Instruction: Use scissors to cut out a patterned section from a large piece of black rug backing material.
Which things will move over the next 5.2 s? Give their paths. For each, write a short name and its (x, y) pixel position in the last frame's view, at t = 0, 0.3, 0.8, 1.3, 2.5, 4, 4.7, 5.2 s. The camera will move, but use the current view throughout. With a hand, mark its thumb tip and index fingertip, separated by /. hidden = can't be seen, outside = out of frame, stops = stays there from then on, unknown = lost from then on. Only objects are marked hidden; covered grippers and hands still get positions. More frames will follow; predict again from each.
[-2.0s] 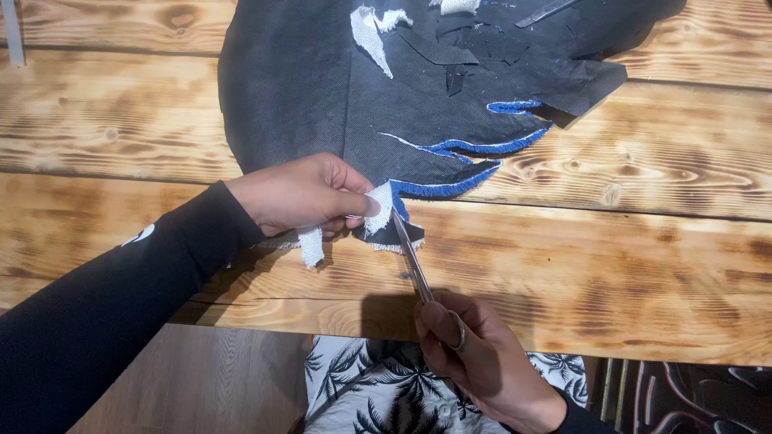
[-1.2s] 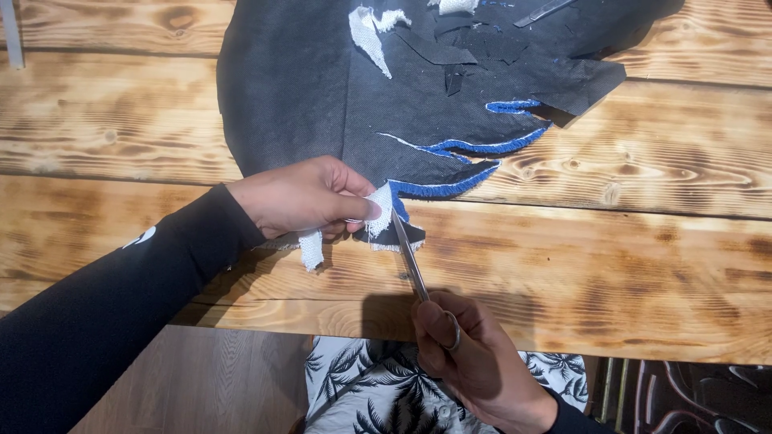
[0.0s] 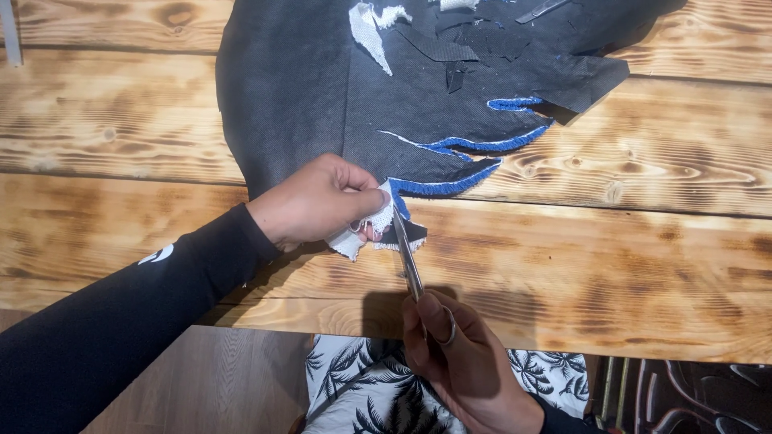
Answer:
right hand: (429, 296)/(408, 321) (425, 295)/(408, 328) (425, 294)/(409, 322) (419, 301)/(420, 332) (427, 301)/(433, 338) (436, 296)/(418, 325) (430, 303)/(432, 338) (439, 297)/(426, 328)

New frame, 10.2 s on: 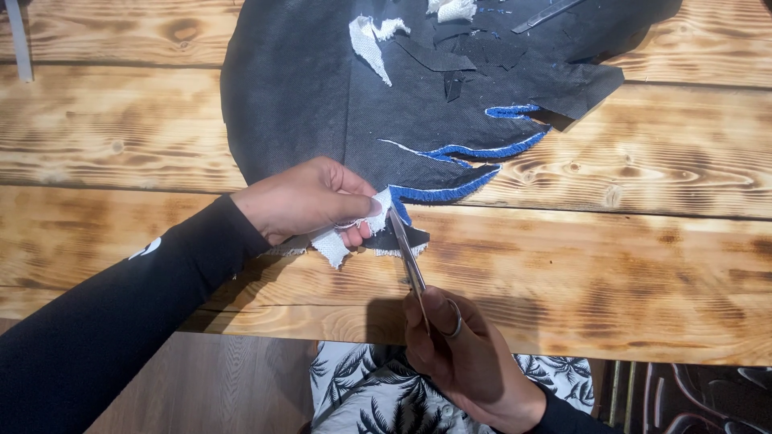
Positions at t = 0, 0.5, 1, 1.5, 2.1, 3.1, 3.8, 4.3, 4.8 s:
left hand: (375, 209)/(381, 218) (377, 211)/(386, 220) (377, 210)/(386, 220) (376, 207)/(382, 220) (377, 208)/(383, 221) (390, 201)/(378, 220) (387, 203)/(385, 213) (384, 209)/(380, 218) (391, 207)/(388, 219)
right hand: (436, 290)/(414, 322) (427, 300)/(417, 331) (429, 299)/(410, 327) (424, 302)/(424, 335) (433, 291)/(417, 328) (432, 293)/(424, 331) (432, 296)/(432, 335) (428, 306)/(437, 334) (432, 303)/(454, 336)

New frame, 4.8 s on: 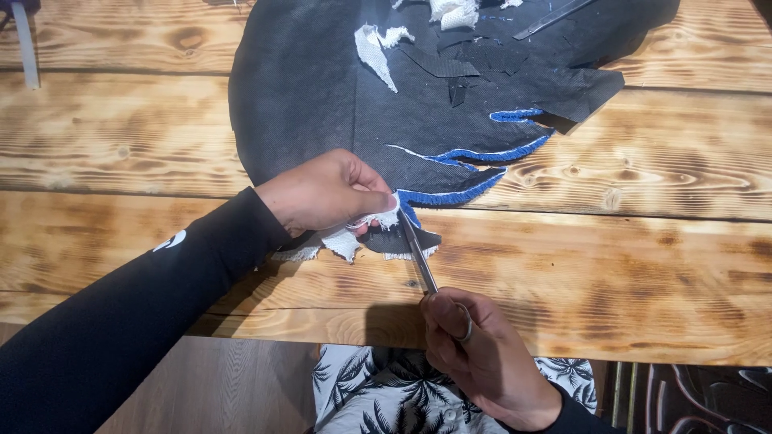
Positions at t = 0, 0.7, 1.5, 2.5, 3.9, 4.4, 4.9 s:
right hand: (435, 300)/(457, 332) (447, 296)/(438, 325) (438, 319)/(445, 335) (441, 291)/(426, 323) (447, 289)/(428, 322) (453, 283)/(429, 321) (450, 283)/(428, 320)

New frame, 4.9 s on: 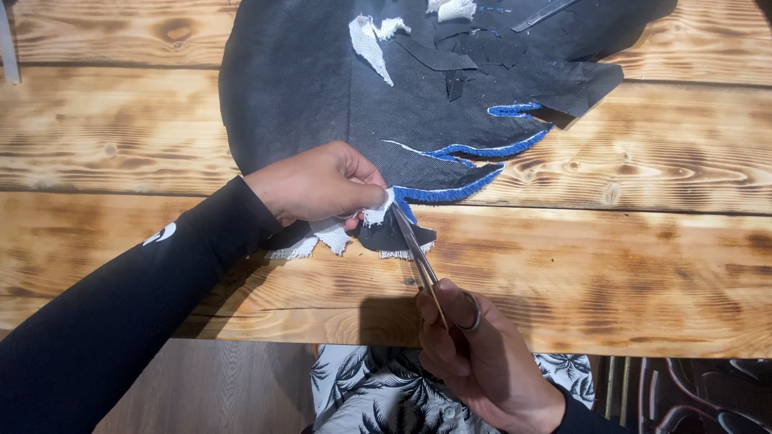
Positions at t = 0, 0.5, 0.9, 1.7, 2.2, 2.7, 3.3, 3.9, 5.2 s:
frayed white fabric strip: (373, 213) (373, 213) (372, 213) (367, 186) (369, 185) (373, 203) (369, 196) stops
left hand: (384, 203)/(379, 215) (383, 202)/(380, 215) (383, 201)/(376, 213) (390, 198)/(378, 207) (390, 198)/(381, 208) (390, 188)/(380, 208) (389, 197)/(386, 208) stops
right hand: (448, 280)/(426, 318) (443, 283)/(431, 322) (446, 285)/(433, 317) (449, 283)/(429, 315) (439, 282)/(422, 313) stops

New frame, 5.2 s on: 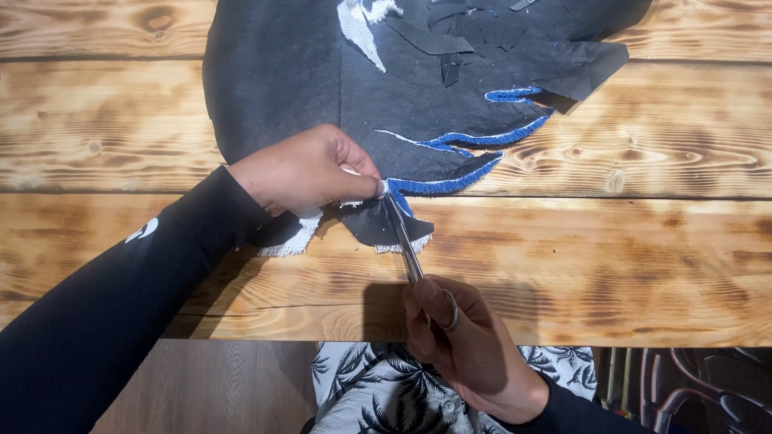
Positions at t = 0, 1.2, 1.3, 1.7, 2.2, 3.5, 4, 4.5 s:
right hand: (430, 280)/(418, 320) (432, 281)/(436, 321) (434, 282)/(440, 322) (437, 278)/(426, 314) (431, 278)/(422, 314) (440, 268)/(419, 303) stops

